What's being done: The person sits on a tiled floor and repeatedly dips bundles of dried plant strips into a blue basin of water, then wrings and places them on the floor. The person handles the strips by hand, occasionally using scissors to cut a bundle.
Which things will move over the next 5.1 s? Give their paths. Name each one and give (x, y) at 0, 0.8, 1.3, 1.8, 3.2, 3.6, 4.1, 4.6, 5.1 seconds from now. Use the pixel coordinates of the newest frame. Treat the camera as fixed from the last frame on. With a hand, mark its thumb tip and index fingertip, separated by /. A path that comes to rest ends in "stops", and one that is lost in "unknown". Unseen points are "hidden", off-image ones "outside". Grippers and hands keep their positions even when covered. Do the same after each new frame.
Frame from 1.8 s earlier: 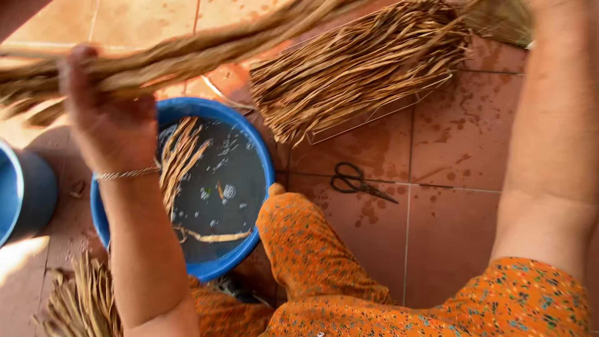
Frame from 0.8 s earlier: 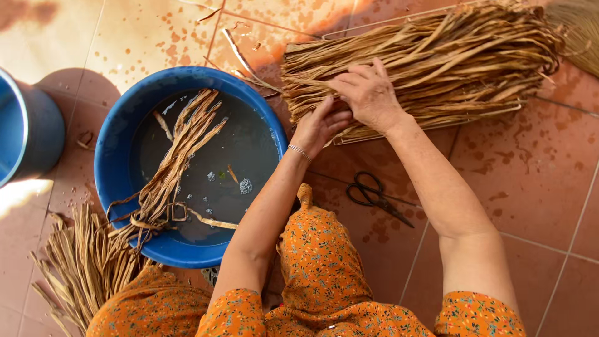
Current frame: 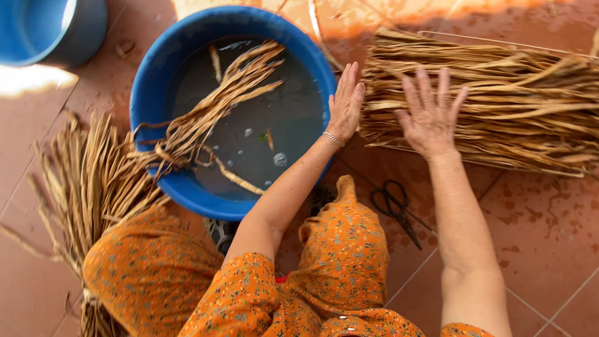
thin bunch of wet brown plant strips: hidden (279, 114) (279, 107) (285, 94) (289, 125) (316, 137) (294, 111) (314, 93) (348, 105)
left hand: (357, 89)/(350, 68) (276, 106)/(275, 107) (275, 102)/(285, 107) (274, 116)/(285, 128) (280, 140)/(279, 127) (276, 111)/(281, 110) (282, 93)/(294, 102) (291, 113)/(303, 118) (268, 171)/(273, 173)
right hand: (394, 114)/(403, 79) (316, 117)/(316, 113) (274, 81)/(269, 87) (304, 38)/(293, 45) (303, 71)/(296, 79) (292, 81)/(300, 77) (280, 76)/(271, 83) (339, 23)/(326, 33) (455, 16)/(439, 17)

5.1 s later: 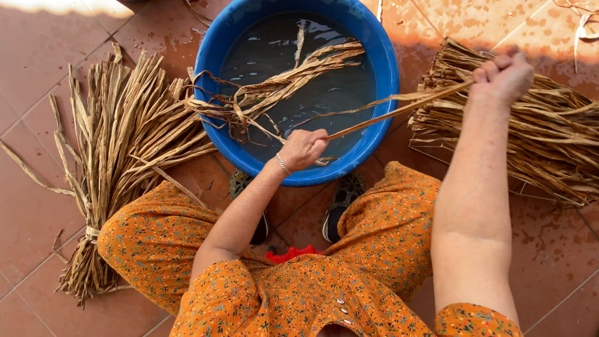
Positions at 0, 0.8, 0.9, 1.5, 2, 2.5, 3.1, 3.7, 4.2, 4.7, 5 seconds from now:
thin bunch of wet brown plant strips: (412, 101) (394, 98) (402, 106) (380, 99) (383, 88) (394, 90) (420, 90) (377, 96) (371, 109) (350, 114) (367, 94)
tangled clump of plant strips: (276, 89) (276, 89) (276, 89) (276, 89) (276, 89) (276, 89) (276, 89) (276, 89) (293, 68) (281, 85) (281, 85)
left hand: (319, 140)/(321, 144) (305, 150)/(306, 147) (308, 139)/(308, 137) (364, 72)/(372, 73) (369, 81)/(372, 97) (355, 119)/(354, 134) (301, 145)/(301, 155) (283, 128)/(279, 126) (293, 72)/(293, 71) (315, 95)/(314, 90) (321, 123)/(320, 115)
right hand: (523, 55)/(511, 52) (456, 38)/(447, 48) (431, 38)/(432, 49) (381, 42)/(371, 42) (399, 35)/(388, 42) (482, 23)/(466, 25) (553, 47)/(541, 49) (410, 42)/(402, 48) (360, 65)/(359, 69) (354, 61)/(346, 69) (374, 40)/(370, 39)

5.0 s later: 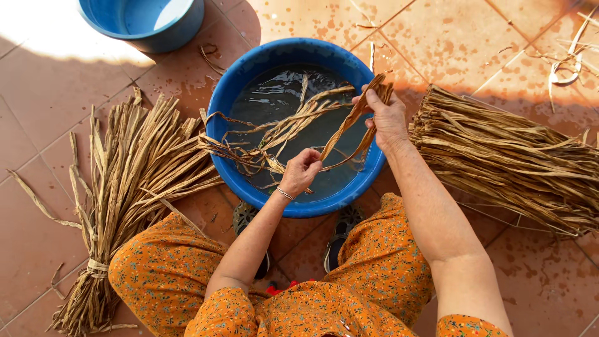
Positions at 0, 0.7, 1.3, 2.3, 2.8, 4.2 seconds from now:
thin bunch of wet brown plant strips: (363, 136) (336, 151) (376, 130) (416, 142) hidden (349, 138)
tangled clump of plant strips: (285, 129) (285, 129) (285, 129) (285, 129) (285, 129) (285, 148)
left hand: (322, 162)/(321, 154) (326, 124)/(332, 129) (359, 148)/(361, 162) (327, 189)/(327, 191) (267, 180)/(269, 176) (341, 113)/(348, 116)
right hand: (367, 92)/(364, 90) (339, 112)/(324, 114) (401, 84)/(392, 90) (516, 96)/(510, 98) unknown

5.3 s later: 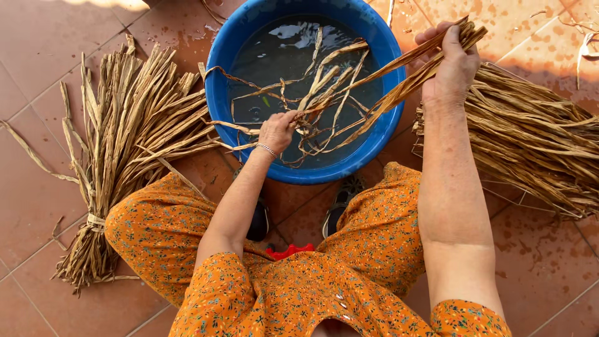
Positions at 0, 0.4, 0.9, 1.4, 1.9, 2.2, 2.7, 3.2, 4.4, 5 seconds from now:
thin bunch of wet brown plant strips: (393, 95) (409, 98) (389, 97) (385, 132) (372, 128) (343, 116) (356, 129) (358, 129) (367, 125) (357, 121)
tangled clump of plant strips: (309, 105) (304, 105) (318, 105) (321, 97) (321, 98) (322, 98) (326, 101) (322, 92) (317, 91) (316, 92)
left hand: (295, 122)/(298, 110) (281, 114)/(280, 113) (314, 121)/(316, 109) (320, 101)/(317, 102) (311, 98)/(312, 92) (317, 98)/(322, 82) (321, 108)/(324, 86) (316, 103)/(312, 99) (303, 93)/(310, 83) (319, 111)/(320, 106)
right hand: (461, 25)/(449, 26) (478, 30)/(467, 31) (412, 32)/(407, 32) (349, 84)/(351, 87) (336, 99)/(337, 95) (330, 105)/(328, 89) (332, 79)/(331, 75) (334, 81)/(338, 72) (339, 69)/(338, 77) (353, 61)/(352, 61)

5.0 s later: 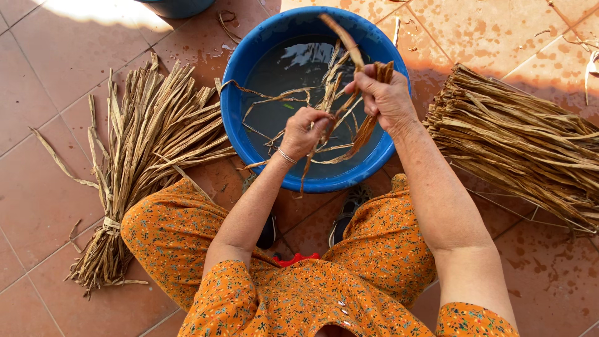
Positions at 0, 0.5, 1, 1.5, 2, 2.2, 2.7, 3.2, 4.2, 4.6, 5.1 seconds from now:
thin bunch of wet brown plant strips: (365, 129) (390, 110) (391, 111) (391, 106) (431, 103) (438, 110) (368, 133) (357, 65) (372, 105) (427, 126) (439, 125)
tangled clump of plant strips: (326, 103) (311, 106) (318, 115) (320, 105) (299, 116) (302, 121) stops
left hand: (328, 120)/(329, 115) (276, 126)/(275, 126) (292, 131)/(294, 107) (324, 122)/(321, 121) (250, 135)/(244, 130) (237, 134)/(233, 127) (344, 60)/(349, 52) (349, 69)/(352, 69) (363, 124)/(359, 137) (342, 161)/(340, 164) (295, 165)/(296, 164)
right hand: (362, 73)/(361, 73) (425, 49)/(426, 54) (418, 52)/(420, 53) (428, 51)/(431, 48) (532, 57)/(531, 53) (540, 59)/(538, 55) (340, 109)/(344, 96) (358, 64)/(345, 61) (417, 64)/(404, 67) (523, 95)/(509, 97) (570, 102)/(552, 110)

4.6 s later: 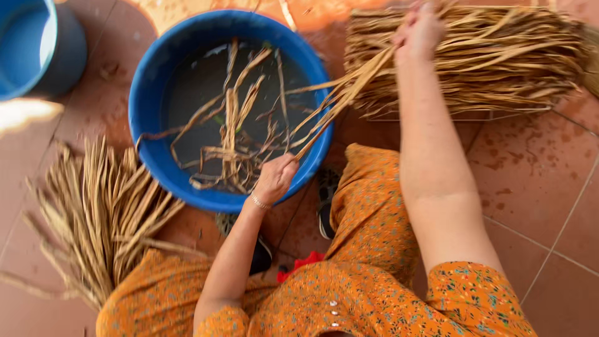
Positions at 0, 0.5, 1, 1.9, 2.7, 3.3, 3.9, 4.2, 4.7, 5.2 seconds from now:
thin bunch of wet brown plant strips: (354, 84) (365, 76) (312, 96) (295, 121) (280, 109) (310, 82) (336, 63) (304, 84) (317, 115) (296, 119)
tangled clump of plant strips: (231, 131) (231, 131) (221, 128) (214, 126) (214, 126) (214, 126) (214, 126) (214, 126) (221, 119) (208, 127)
left hand: (291, 163)/(292, 165) (259, 180)/(259, 179) (251, 180)/(249, 163) (224, 136)/(223, 132) (261, 114)/(273, 119) (268, 158)/(272, 160) (263, 170)/(268, 170) (247, 155)/(245, 141) (239, 110)/(233, 105) (263, 123)/(269, 118)
right hand: (429, 2)/(417, 12) outside/(462, 4) (289, 43)/(298, 38) (269, 88)/(274, 83) (270, 55)/(264, 70) outside outside (319, 17)/(312, 26) (283, 80)/(286, 79) (263, 75)/(262, 78)

